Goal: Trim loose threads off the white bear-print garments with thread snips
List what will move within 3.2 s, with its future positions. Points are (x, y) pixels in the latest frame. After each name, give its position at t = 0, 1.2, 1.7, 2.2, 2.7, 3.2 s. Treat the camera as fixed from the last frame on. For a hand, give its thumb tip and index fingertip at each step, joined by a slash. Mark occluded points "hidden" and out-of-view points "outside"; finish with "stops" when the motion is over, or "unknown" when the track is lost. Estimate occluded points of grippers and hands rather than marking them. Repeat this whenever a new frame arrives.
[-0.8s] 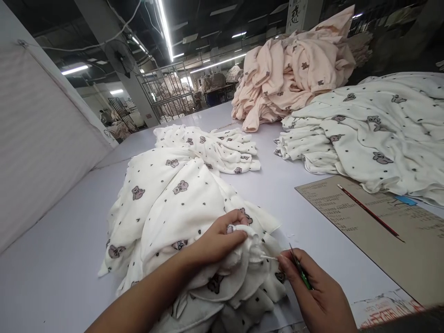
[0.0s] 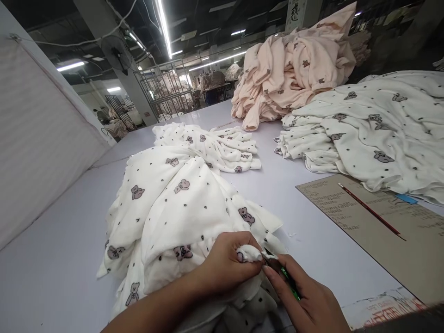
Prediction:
green thread snips: (284, 275) hidden hidden hidden (315, 275) (333, 292)
white bear-print garment: (184, 213) hidden (137, 190) stops
white bear-print garment: hidden (205, 235) (206, 231) (202, 231) (199, 226) (194, 235)

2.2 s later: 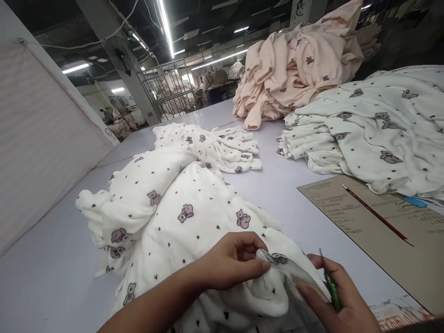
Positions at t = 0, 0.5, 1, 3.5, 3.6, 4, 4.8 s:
green thread snips: hidden (311, 281) (329, 301) hidden (325, 284) (306, 278) (273, 299)
white bear-print garment: (201, 231) (199, 226) (194, 236) (177, 242) (175, 238) (176, 237) (165, 234)
left hand: (272, 262)/(265, 261) (263, 265)/(253, 239) (266, 256)/(269, 267) (256, 309)/(259, 296) (246, 315)/(251, 310) outside/(225, 300) (210, 236)/(213, 239)

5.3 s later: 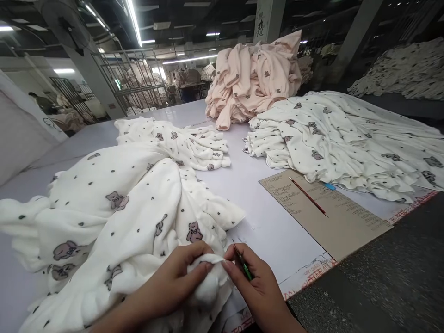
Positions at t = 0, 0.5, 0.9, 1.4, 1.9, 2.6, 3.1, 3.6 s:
green thread snips: (243, 265) (249, 267) (241, 263) (242, 259) (233, 269) (237, 281) (241, 274) (245, 268)
white bear-print garment: (139, 240) (133, 243) (132, 240) (134, 241) (132, 242) (133, 239) (102, 231) (70, 224)
left hand: (214, 261)/(214, 271) (208, 249)/(208, 254) (222, 275)/(220, 268) (218, 257)/(214, 264) (216, 252)/(211, 260) (214, 260)/(214, 268) unknown
right hand: (225, 260)/(226, 266) (228, 265)/(231, 266) (224, 260)/(226, 269) (227, 254)/(229, 258) (218, 270)/(218, 274) (229, 265)/(229, 299) unknown

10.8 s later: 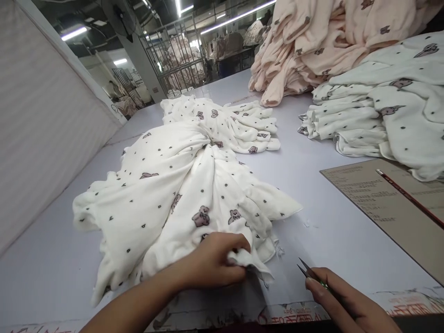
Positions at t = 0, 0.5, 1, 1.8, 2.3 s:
green thread snips: hidden (289, 260) (286, 248) (292, 256) (284, 270)
left hand: (243, 263)/(244, 256) (253, 260)/(259, 265) (251, 240)/(243, 242) (257, 243)/(252, 248) (262, 248)/(254, 252)

